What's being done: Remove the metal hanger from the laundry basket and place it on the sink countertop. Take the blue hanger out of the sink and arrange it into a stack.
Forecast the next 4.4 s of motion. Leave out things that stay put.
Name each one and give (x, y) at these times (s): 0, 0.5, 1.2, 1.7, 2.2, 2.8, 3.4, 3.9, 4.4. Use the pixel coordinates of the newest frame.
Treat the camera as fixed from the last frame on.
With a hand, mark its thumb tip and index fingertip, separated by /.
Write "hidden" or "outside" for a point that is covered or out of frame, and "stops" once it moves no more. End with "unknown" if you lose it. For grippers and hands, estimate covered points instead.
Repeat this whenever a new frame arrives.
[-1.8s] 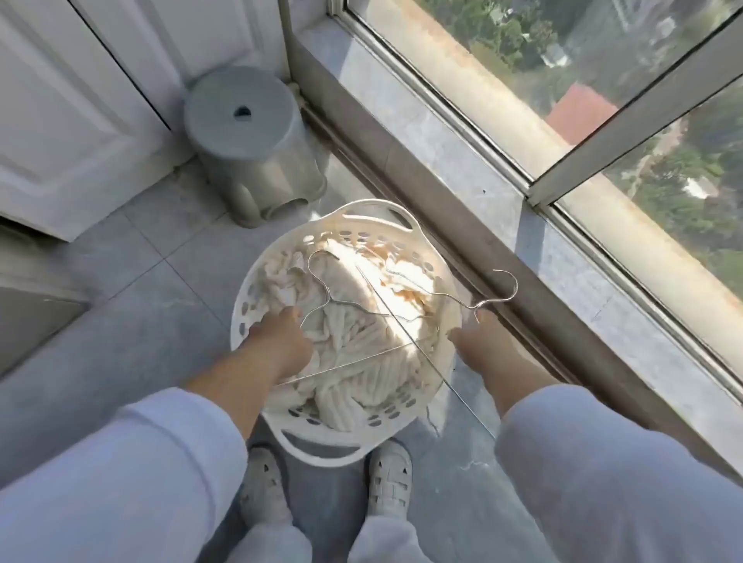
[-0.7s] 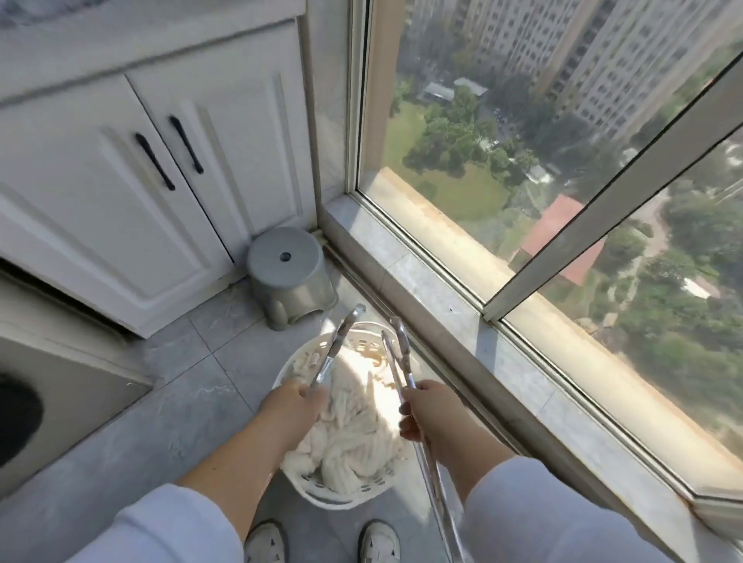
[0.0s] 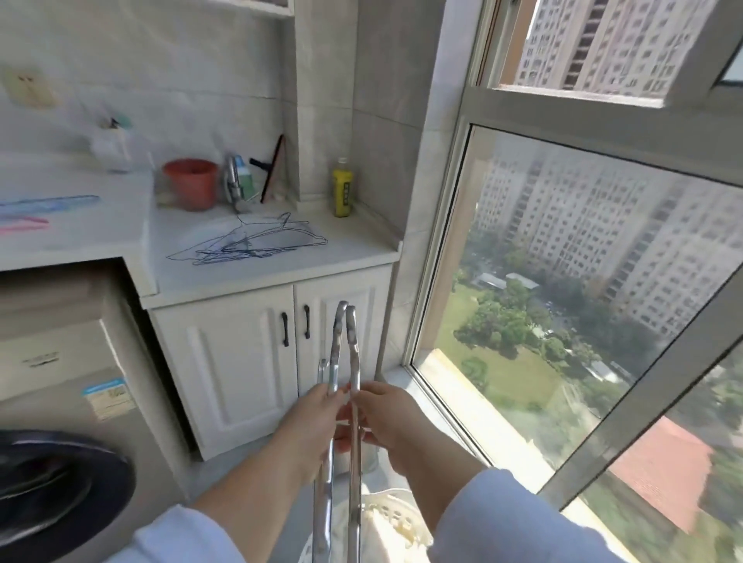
silver metal hanger: (354, 435) (129, 280) (153, 205) (318, 180) (343, 201) (342, 210) (336, 216) (316, 197) (316, 197)
silver metal hanger: (326, 447) (167, 314) hidden hidden hidden hidden hidden hidden hidden
pair of blue wire hangers: hidden hidden hidden hidden (291, 236) (291, 236) (291, 236) (285, 233) (274, 240)
left hand: (344, 393)/(364, 393) (204, 286)/(214, 285) (228, 217)/(238, 222) (305, 189)/(304, 204) (279, 202)/(283, 205) (280, 208)/(284, 213) (279, 214)/(284, 217) (260, 214)/(266, 212) (225, 228)/(229, 230)
right hand: (352, 400)/(335, 397) (201, 274)/(214, 268) (235, 185)/(239, 191) (344, 177)/(345, 182) (363, 207)/(361, 214) (364, 223)/(361, 226) (360, 230)/(355, 233) (330, 208)/(332, 210) (279, 217)/(279, 219)

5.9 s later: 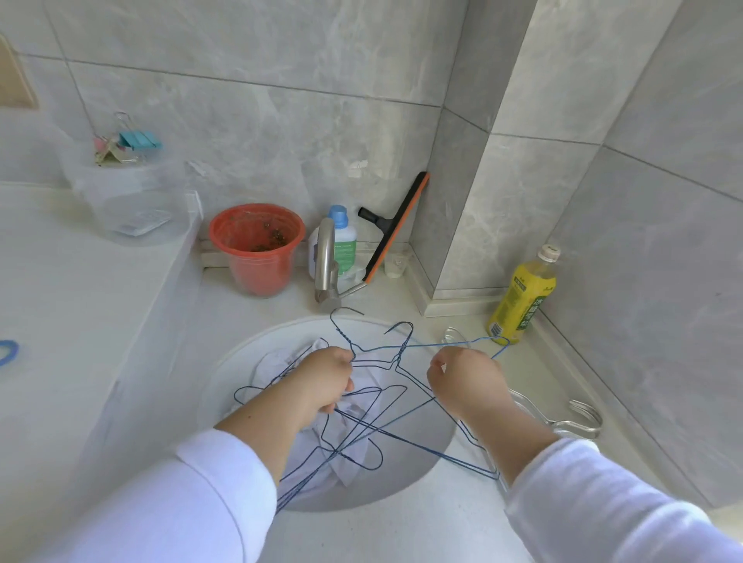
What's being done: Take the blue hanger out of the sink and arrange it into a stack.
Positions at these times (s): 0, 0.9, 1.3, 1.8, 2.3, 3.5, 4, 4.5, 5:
blue wire hanger: (366, 362) (263, 444) (289, 438) (383, 441) (373, 469) (274, 451) (274, 436) (268, 426) (292, 435)
pair of blue wire hangers: (401, 404) (381, 401) (383, 419) (461, 435) (413, 496) (323, 457) (316, 460) (347, 467) (310, 450)
left hand: (342, 363)/(357, 355) (253, 366)/(265, 368) (299, 364)/(300, 368) (380, 347)/(390, 337) (434, 373)/(439, 365) (310, 351)/(324, 336) (305, 361)/(307, 332) (286, 316)/(294, 310) (295, 323)/(300, 321)
right hand: (442, 362)/(437, 370) (413, 402)/(424, 382) (409, 401)/(406, 397) (434, 406)/(435, 408) (406, 467)/(428, 466) (319, 363)/(309, 332) (289, 356)/(287, 306) (325, 361)/(316, 362) (302, 344)/(290, 361)

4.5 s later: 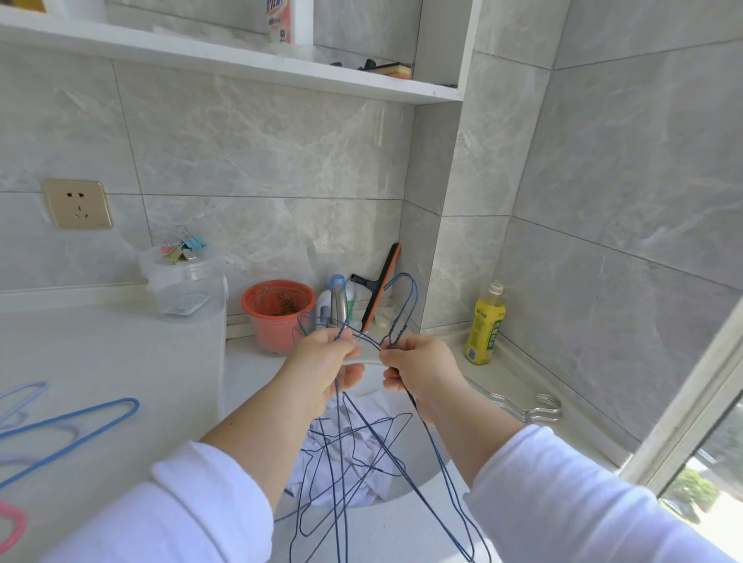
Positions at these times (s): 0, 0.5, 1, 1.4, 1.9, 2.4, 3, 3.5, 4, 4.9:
blue wire hanger: (339, 424) (355, 428) (359, 430) (348, 426) (332, 424) (360, 435) (343, 427) (326, 441) (322, 419) (345, 443)
pair of blue wire hangers: (406, 424) (381, 417) (395, 437) (375, 427) (388, 408) (374, 424) (358, 380) (359, 376) (376, 360) (368, 442)
left hand: (352, 337)/(356, 333) (356, 343)/(361, 339) (357, 356)/(366, 348) (349, 345)/(355, 344) (332, 365)/(329, 362) (381, 370)/(372, 355) (363, 353)/(357, 328) (338, 366)/(337, 335) (318, 345)/(316, 343) (370, 394)/(361, 382)
right hand: (383, 359)/(381, 357) (370, 349)/(364, 360) (386, 316)/(384, 321) (392, 313)/(386, 316) (428, 311)/(420, 310) (413, 304)/(413, 297) (371, 423)/(365, 411) (385, 384)/(381, 389) (401, 372)/(395, 375) (333, 297)/(338, 288)

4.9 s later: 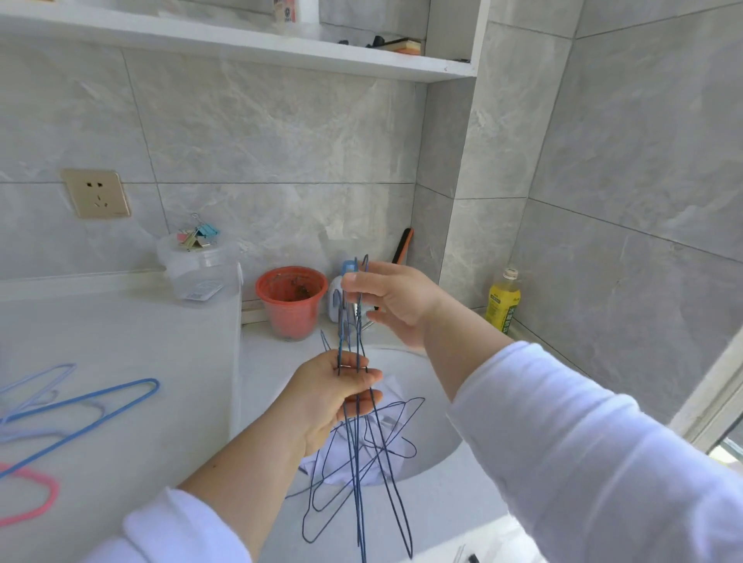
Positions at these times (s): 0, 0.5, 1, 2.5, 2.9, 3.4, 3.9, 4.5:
blue wire hanger: (352, 424) (336, 421) (352, 415) (332, 408) (328, 417) (270, 410) (293, 417) (344, 429)
pair of blue wire hangers: (374, 424) (374, 419) (381, 414) (384, 425) (390, 418) (470, 411) (429, 415) (382, 440)
left hand: (377, 377)/(368, 365) (335, 341)/(342, 336) (343, 323)/(360, 326) (358, 285)/(361, 281) (355, 289)/(363, 282) (284, 257)/(289, 253) (337, 296)/(346, 284) (339, 280)/(344, 254)
right hand: (339, 281)/(345, 272) (361, 275)/(379, 257) (368, 296)/(359, 267) (384, 298)/(398, 268) (378, 295)/(383, 255) (471, 280)/(460, 257) (393, 272)/(385, 260) (342, 327)/(333, 328)

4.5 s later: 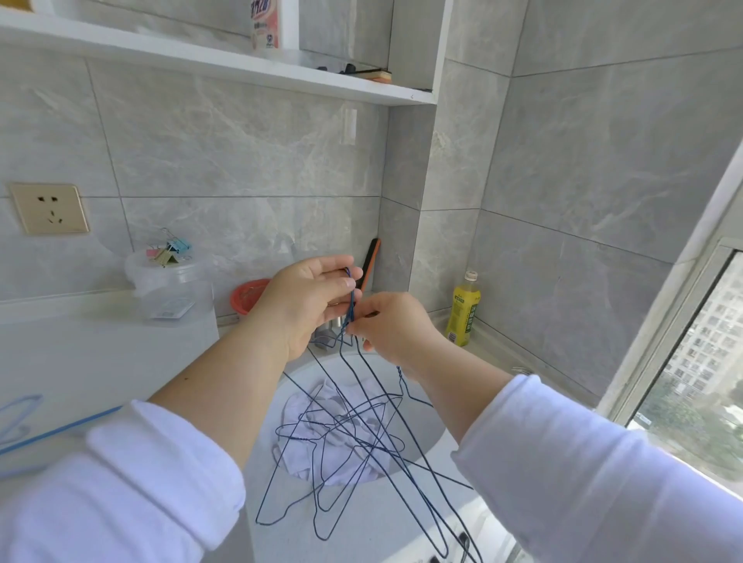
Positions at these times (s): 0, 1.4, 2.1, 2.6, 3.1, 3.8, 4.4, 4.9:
blue wire hanger: (366, 418) (352, 417) (320, 425) (315, 409) (322, 407) (322, 401) (343, 405) (322, 405)
pair of blue wire hangers: (401, 424) (382, 423) (357, 424) hidden hidden hidden hidden hidden
blue wire hanger: (313, 453) (313, 453) (313, 453) (313, 453) (333, 439) (382, 399) hidden hidden
left hand: (350, 284)/(354, 261) (369, 302)/(371, 289) (345, 299)/(347, 291) (315, 306)/(317, 294) (323, 314)/(329, 304) (331, 297)/(339, 287) (338, 304)/(347, 290) (304, 306)/(299, 295)
right hand: (352, 327)/(347, 328) (361, 266)/(352, 284) (359, 270)/(358, 304) (399, 415)/(390, 412) (395, 396)/(394, 396) (362, 300)/(350, 295) (339, 287)/(319, 272) (350, 333)/(343, 337)

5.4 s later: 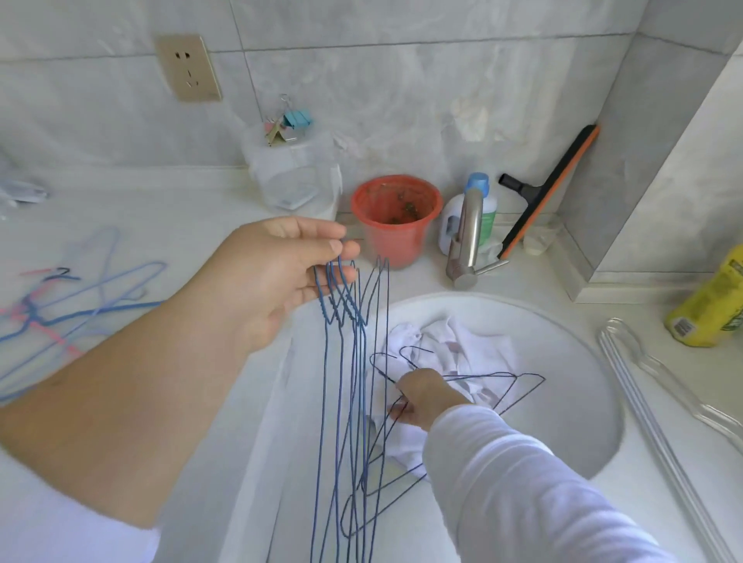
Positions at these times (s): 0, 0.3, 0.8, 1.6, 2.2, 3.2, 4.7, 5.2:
blue wire hanger: (346, 395) (319, 392) (381, 426) (411, 450) (436, 425) (467, 384) (505, 434) (503, 436)
pair of dark blue wire hangers: (418, 424) (436, 419) (461, 456) (501, 554) outside hidden hidden hidden
left hand: (338, 249)/(344, 237) (327, 241)/(335, 227) (429, 261)/(431, 251) (448, 268)/(449, 248) (474, 238)/(475, 215) (496, 244)/(498, 231) unknown
right hand: (400, 387)/(396, 388) (421, 387)/(412, 378) (470, 389)/(464, 360) (502, 412)/(503, 384) (478, 451)/(472, 418) (488, 407)/(511, 346) (537, 424)/(538, 427) (540, 430)/(535, 438)

